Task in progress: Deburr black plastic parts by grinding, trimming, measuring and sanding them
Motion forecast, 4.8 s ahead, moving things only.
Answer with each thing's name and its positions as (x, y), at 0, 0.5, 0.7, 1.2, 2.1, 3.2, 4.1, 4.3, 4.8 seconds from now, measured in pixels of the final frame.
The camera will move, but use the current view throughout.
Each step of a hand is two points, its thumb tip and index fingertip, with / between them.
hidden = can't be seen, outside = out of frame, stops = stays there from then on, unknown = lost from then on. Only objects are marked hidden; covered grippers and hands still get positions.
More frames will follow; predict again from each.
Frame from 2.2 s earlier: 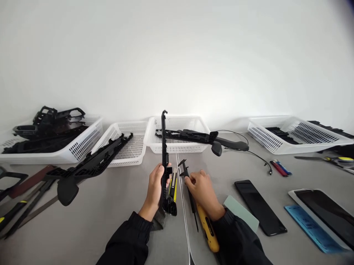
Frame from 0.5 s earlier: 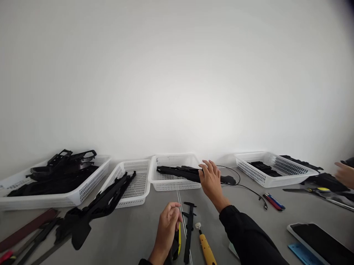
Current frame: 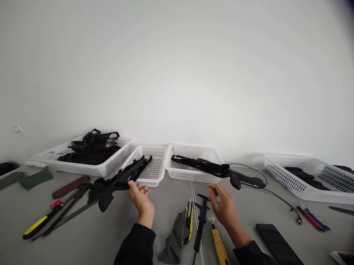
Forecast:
long black plastic trim part: (128, 176) (144, 172) (157, 166) (232, 237) (200, 195) (186, 230) (185, 228) stops
black caliper: (201, 221) (201, 221) (201, 221) (201, 221) (201, 221) (199, 218) (195, 224) (195, 225) (207, 219)
left hand: (130, 179)/(136, 187) (138, 175)/(136, 176) (140, 174)/(140, 174) (180, 184)/(174, 177) (167, 178)/(176, 182) (197, 198)/(194, 197) stops
right hand: (210, 188)/(206, 185) (211, 192)/(206, 185) (207, 193)/(203, 184) (201, 196)/(196, 190) (212, 190)/(209, 202) (205, 199)/(206, 191) (199, 206)/(206, 200) (198, 207)/(206, 201) (203, 193)/(206, 189)

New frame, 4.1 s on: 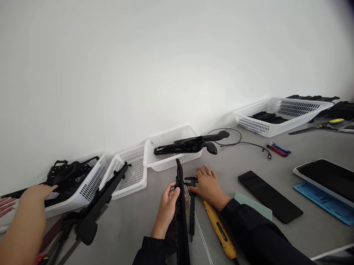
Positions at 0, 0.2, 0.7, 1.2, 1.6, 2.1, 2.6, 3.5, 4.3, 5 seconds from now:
long black plastic trim part: (181, 215) (181, 215) (180, 215) (179, 216) (180, 216) (182, 217) (186, 217) (181, 216) (181, 221) (183, 225)
black caliper: (192, 203) (193, 205) (199, 195) (199, 189) (200, 184) (194, 180) (193, 181) stops
left hand: (180, 185)/(181, 184) (180, 185)/(181, 185) (179, 185)/(178, 185) (181, 187)/(176, 177) (181, 187)/(178, 177) (185, 189)/(184, 182) (188, 190)/(186, 184) (173, 185)/(177, 189) (173, 186)/(176, 181) (178, 187)/(180, 186)
right hand: (190, 187)/(195, 179) (190, 188)/(195, 180) (188, 176)/(191, 170) (191, 168)/(190, 158) (190, 167)/(189, 161) (186, 178)/(185, 180) (189, 179)/(183, 182) (188, 181)/(183, 172) (191, 180)/(184, 179) (188, 183)/(182, 178)

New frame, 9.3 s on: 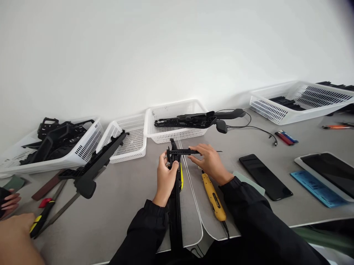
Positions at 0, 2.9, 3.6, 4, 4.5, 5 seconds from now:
long black plastic trim part: (175, 194) (174, 184) stops
black caliper: (187, 152) (182, 158) stops
left hand: (177, 160)/(169, 151) (163, 152)/(169, 154) stops
right hand: (190, 154)/(188, 149) (187, 161)/(184, 156) stops

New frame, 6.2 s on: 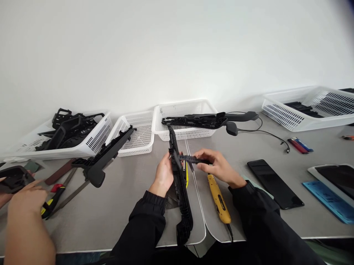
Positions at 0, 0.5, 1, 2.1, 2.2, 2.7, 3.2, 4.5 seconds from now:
long black plastic trim part: (180, 181) (181, 181) (193, 150) (179, 146) stops
black caliper: (193, 160) (182, 187) (193, 155) (195, 151) stops
right hand: (195, 165)/(192, 161) (189, 188)/(182, 185) (195, 159)/(191, 154) (199, 153)/(197, 149) (199, 153)/(197, 149) (200, 153)/(198, 150) (199, 152)/(196, 147) (198, 153)/(195, 147)

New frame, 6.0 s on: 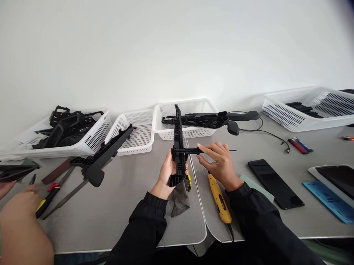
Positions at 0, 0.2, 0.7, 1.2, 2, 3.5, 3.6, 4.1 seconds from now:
long black plastic trim part: (179, 145) (179, 145) (174, 143) (177, 153) (179, 164) (174, 173) (175, 175) (179, 181)
black caliper: (194, 151) (194, 151) (204, 147) (201, 155) (200, 154) (195, 152) stops
yellow and black utility knife: (189, 180) (189, 180) (189, 180) (189, 180) (189, 180) (186, 166) (186, 165) (189, 167)
left hand: (171, 149)/(185, 153) (171, 149)/(185, 152) (171, 148)/(180, 152) (176, 150)/(177, 144) (178, 152)/(185, 152) (169, 147)/(181, 149) (173, 149)/(181, 150) (178, 150)/(186, 162)
right hand: (199, 153)/(195, 146) (199, 153)/(196, 147) (203, 153)/(203, 148) (195, 156)/(202, 159) (193, 155)/(201, 159) (182, 172)/(179, 167) (183, 171)/(179, 165) (184, 167)/(187, 168)

